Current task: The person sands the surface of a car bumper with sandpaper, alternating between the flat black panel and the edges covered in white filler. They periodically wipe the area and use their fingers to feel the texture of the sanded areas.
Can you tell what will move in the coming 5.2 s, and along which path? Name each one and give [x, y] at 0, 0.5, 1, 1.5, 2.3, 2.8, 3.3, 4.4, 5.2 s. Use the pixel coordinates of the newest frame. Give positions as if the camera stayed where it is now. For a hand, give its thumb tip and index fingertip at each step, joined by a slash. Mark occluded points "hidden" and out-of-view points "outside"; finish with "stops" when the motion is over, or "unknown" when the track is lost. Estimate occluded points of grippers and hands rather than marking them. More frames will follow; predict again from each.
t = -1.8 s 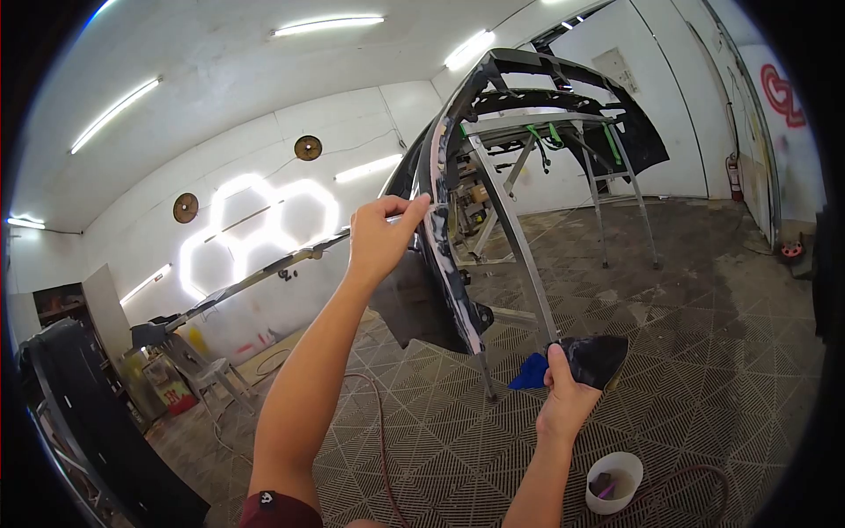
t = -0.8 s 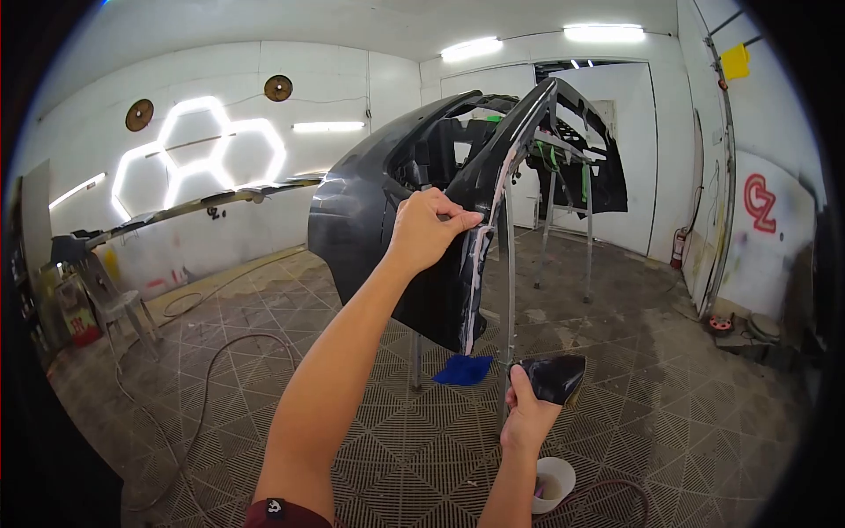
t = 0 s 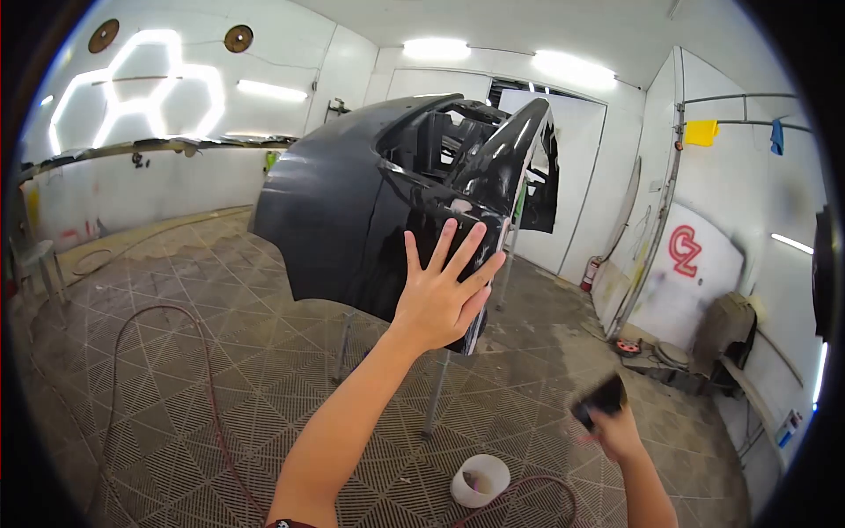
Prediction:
folded black sandpaper sheet: [601, 400] [617, 469] [625, 524] [569, 143] [643, 503] hidden hidden [516, 220] [523, 217]

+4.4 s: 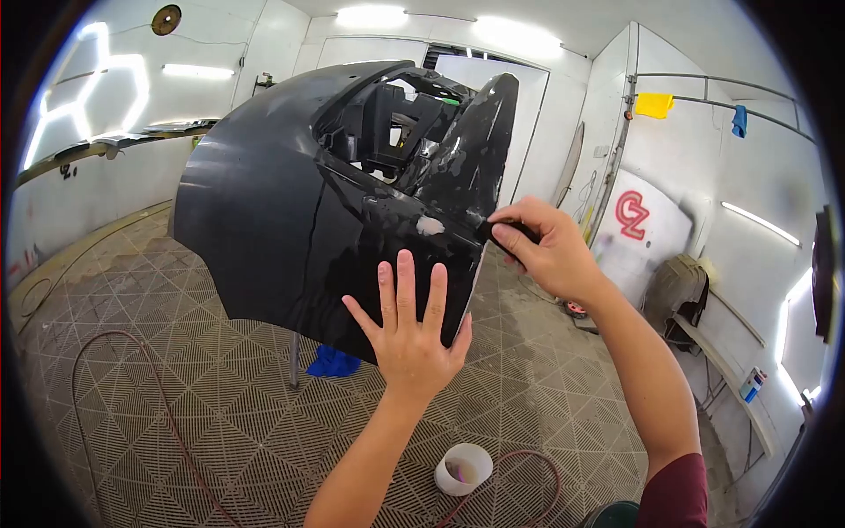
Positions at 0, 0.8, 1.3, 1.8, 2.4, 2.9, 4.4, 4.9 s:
folded black sandpaper sheet: [512, 234] [518, 228] [540, 222] [523, 225] [516, 220] [519, 217] [527, 208] [522, 215]
left hand: [463, 316]/[437, 261] [452, 325]/[436, 252] [464, 325]/[446, 246] [452, 324]/[437, 251] [456, 322]/[444, 252] [463, 319]/[452, 242] [463, 320]/[451, 243] unknown
right hand: [497, 229]/[492, 220] [498, 231]/[499, 223] [523, 218]/[522, 208] [506, 218]/[508, 215] [491, 217]/[503, 212] [504, 206]/[510, 199] [499, 211]/[510, 207] [497, 213]/[508, 209]

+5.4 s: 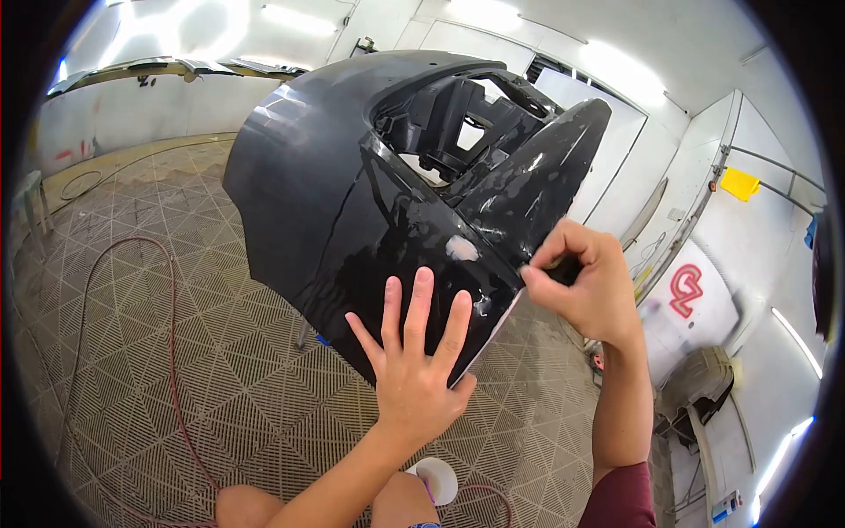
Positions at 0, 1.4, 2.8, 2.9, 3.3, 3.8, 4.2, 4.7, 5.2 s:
folded black sandpaper sheet: [560, 271] [572, 275] [568, 279] [617, 240] [604, 266] [585, 299] [569, 324] [531, 325] [519, 325]
right hand: [534, 275]/[546, 272] [540, 264]/[550, 262] [555, 254]/[563, 256] [592, 227]/[597, 225] [543, 335]/[559, 337] [537, 346]/[548, 345] [544, 314]/[550, 304] [518, 280]/[521, 286] [519, 279]/[522, 297]

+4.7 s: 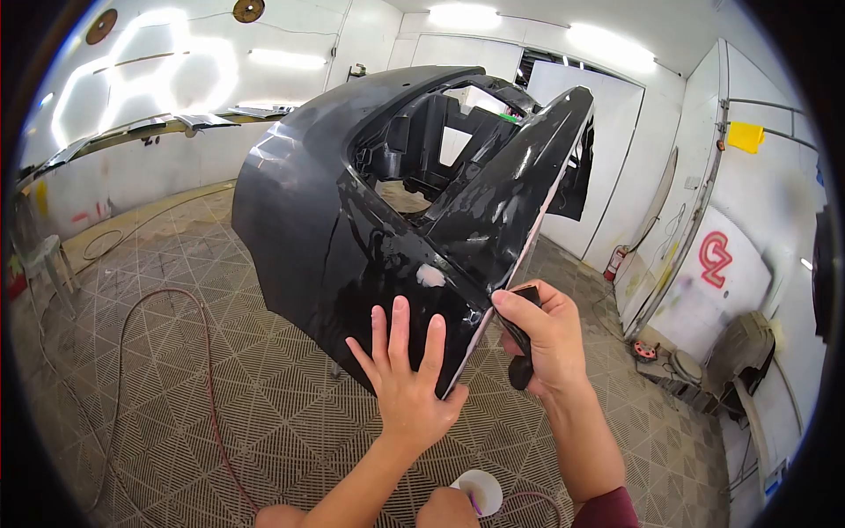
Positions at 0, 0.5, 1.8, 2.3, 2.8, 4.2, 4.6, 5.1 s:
folded black sandpaper sheet: [522, 333] [507, 335] [530, 317] [533, 309] [530, 339] [469, 485] [603, 310] [572, 257]
left hand: [452, 379]/[437, 311] [457, 376]/[439, 311] [452, 382]/[444, 311] [453, 377]/[441, 311] [454, 374]/[443, 306] [541, 323]/[580, 261] [531, 332]/[558, 242] [520, 328]/[539, 234]
right hand: [500, 290]/[507, 294] [500, 289]/[508, 306] [505, 280]/[516, 286] [500, 292]/[521, 300] [533, 299]/[536, 304] [463, 478]/[458, 471] [586, 308]/[597, 290] [547, 258]/[566, 238]

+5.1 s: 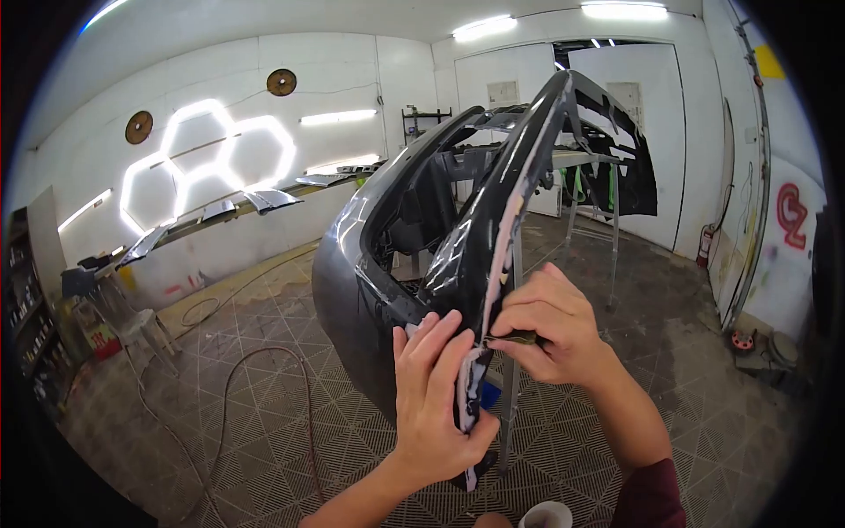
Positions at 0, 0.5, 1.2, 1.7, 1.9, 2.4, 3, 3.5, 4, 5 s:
folded black sandpaper sheet: [518, 338] [510, 347] [514, 344] [510, 352] [506, 350] [511, 343] [520, 338] [524, 336] [563, 404] [518, 465]
left hand: [478, 403]/[464, 330] [480, 402]/[463, 332] [479, 401]/[464, 335] [478, 398]/[463, 331] [479, 399]/[465, 334] [478, 396]/[465, 330] [476, 397]/[465, 331] [473, 402]/[468, 336] [475, 402]/[505, 354] [479, 395]/[491, 336]
right hand: [494, 341]/[501, 324] [491, 345]/[495, 329] [494, 342]/[498, 329] [497, 340]/[497, 328] [493, 343]/[491, 329] [491, 345]/[494, 329] [498, 337]/[502, 325] [509, 343]/[513, 331] [557, 388]/[560, 384] [508, 461]/[517, 448]

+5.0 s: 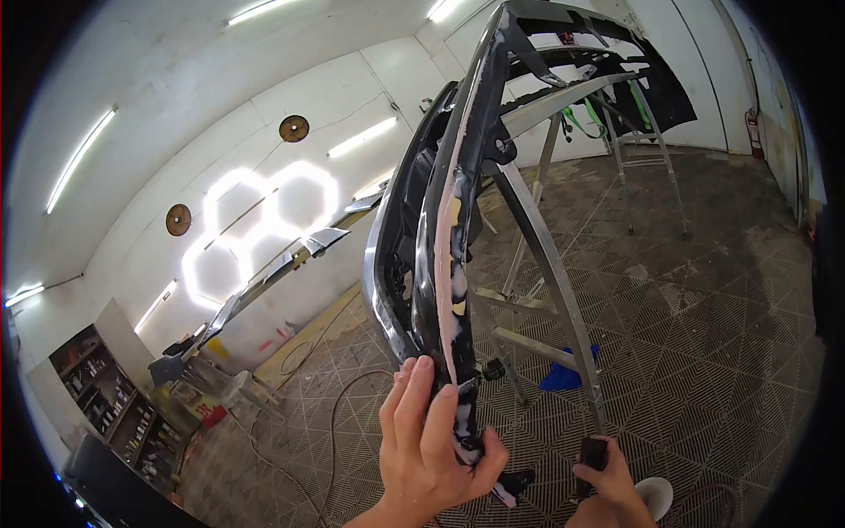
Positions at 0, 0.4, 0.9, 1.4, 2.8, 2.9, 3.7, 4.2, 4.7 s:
folded black sandpaper sheet: [591, 462] [582, 470] [599, 463] [588, 478] [550, 396] [506, 394] [476, 390] [477, 421] [488, 410]
left hand: [480, 427]/[447, 378] [480, 431]/[482, 384] [481, 433]/[430, 385] [477, 436]/[434, 388] [427, 449]/[472, 424] [425, 449]/[466, 426] [437, 445]/[479, 424] [436, 444]/[472, 429] [434, 442]/[470, 426]
right hand: [579, 460]/[591, 442] [574, 477]/[580, 455] [585, 471]/[594, 456] [575, 486]/[575, 481] [508, 381]/[523, 379] [461, 378]/[489, 382] [440, 374]/[457, 374] [448, 388]/[467, 401] [458, 377]/[479, 384]

